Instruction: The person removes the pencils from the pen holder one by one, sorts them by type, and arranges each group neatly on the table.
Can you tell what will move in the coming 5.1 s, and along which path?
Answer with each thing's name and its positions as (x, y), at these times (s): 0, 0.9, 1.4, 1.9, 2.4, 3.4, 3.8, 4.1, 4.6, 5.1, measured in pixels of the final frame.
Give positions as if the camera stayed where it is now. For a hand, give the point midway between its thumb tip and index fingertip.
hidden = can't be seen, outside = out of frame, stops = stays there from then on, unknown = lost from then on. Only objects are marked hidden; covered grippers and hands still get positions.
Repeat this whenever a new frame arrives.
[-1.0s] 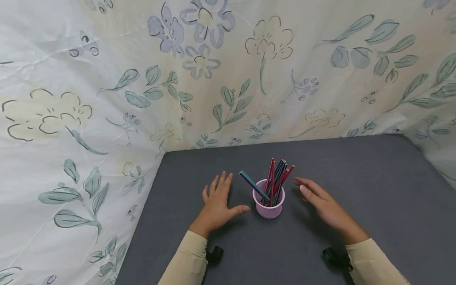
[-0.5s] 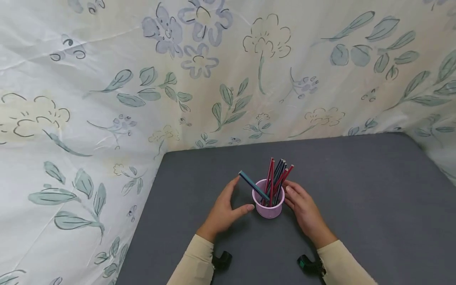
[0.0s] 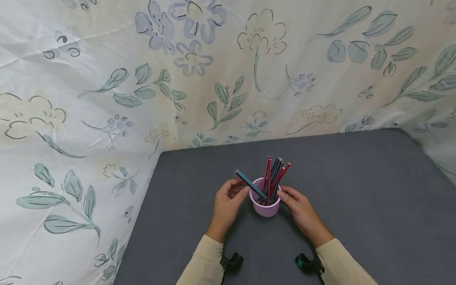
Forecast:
dark blue pencil: (252, 186) (249, 185) (244, 182) (235, 176) (229, 176) (222, 186) (222, 197) (221, 203) (220, 207) (218, 210)
left hand: (249, 186) (248, 184) (241, 178) (231, 172) (225, 167) (219, 174) (219, 182) (221, 189) (220, 194) (220, 195)

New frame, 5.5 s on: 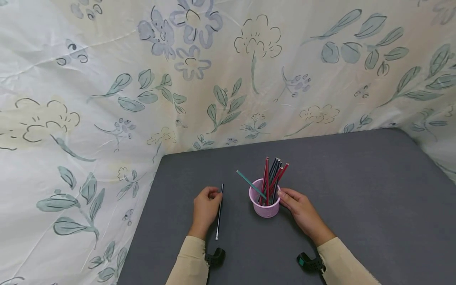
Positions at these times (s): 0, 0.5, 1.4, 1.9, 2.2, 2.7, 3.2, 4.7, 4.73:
teal pencil: (252, 185) (252, 185) (252, 185) (252, 186) (252, 186) (251, 186) (247, 184) (228, 182) (227, 182)
left hand: (221, 192) (225, 187) (244, 182) (248, 180) (248, 180) (245, 179) (240, 175) (216, 166) (215, 166)

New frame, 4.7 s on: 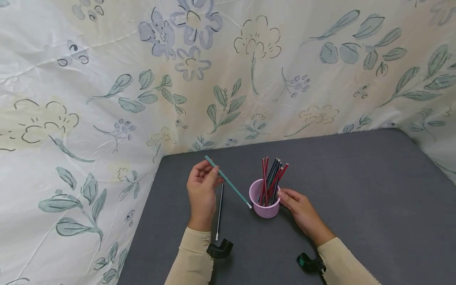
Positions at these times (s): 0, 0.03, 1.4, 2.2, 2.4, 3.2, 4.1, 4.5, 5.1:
dark blue pencil: (219, 211) (219, 211) (219, 211) (218, 212) (216, 212) (209, 211) (207, 210) (207, 210) (214, 212)
teal pencil: (228, 181) (227, 182) (216, 209) (216, 214) (216, 214) (208, 214) (192, 215) stops
left hand: (216, 165) (216, 165) (216, 188) (218, 195) (218, 195) (210, 194) (195, 196) (196, 197) (213, 200)

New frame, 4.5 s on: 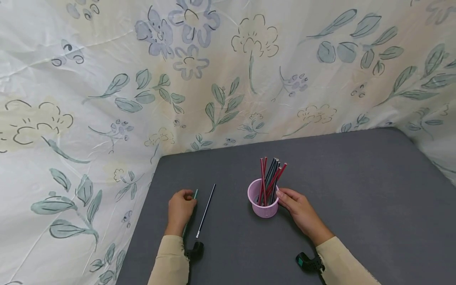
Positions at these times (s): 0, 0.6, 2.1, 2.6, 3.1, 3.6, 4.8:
red pencil: (274, 182) (274, 182) (274, 182) (274, 182) (274, 182) (274, 180) (297, 160)
left hand: (195, 197) (212, 200) (251, 194) stops
right hand: (278, 192) (278, 192) (278, 191) (284, 183) (282, 175) (282, 175) (307, 152)

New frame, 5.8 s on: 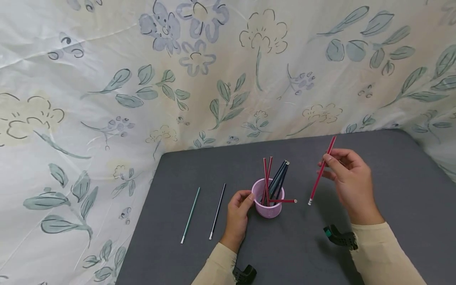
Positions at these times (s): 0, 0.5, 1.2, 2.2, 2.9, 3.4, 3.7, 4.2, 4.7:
red pencil: (322, 170) (322, 183) (322, 191) (320, 200) (316, 204) stops
right hand: (329, 154) (327, 167) (324, 174) (320, 183) (318, 187) (318, 184) (313, 182) (297, 186) (281, 196)

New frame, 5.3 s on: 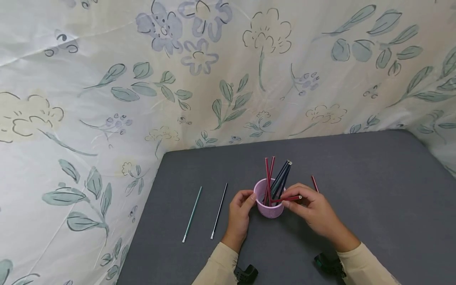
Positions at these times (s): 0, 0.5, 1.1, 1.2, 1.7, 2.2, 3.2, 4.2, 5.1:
red pencil: (284, 199) (287, 196) (294, 192) (295, 192) (306, 188) (315, 186) (325, 192) (329, 201) (324, 207)
right hand: (285, 201) (290, 195) (299, 188) (300, 188) (310, 183) (323, 179) (324, 176) (325, 184) (326, 187)

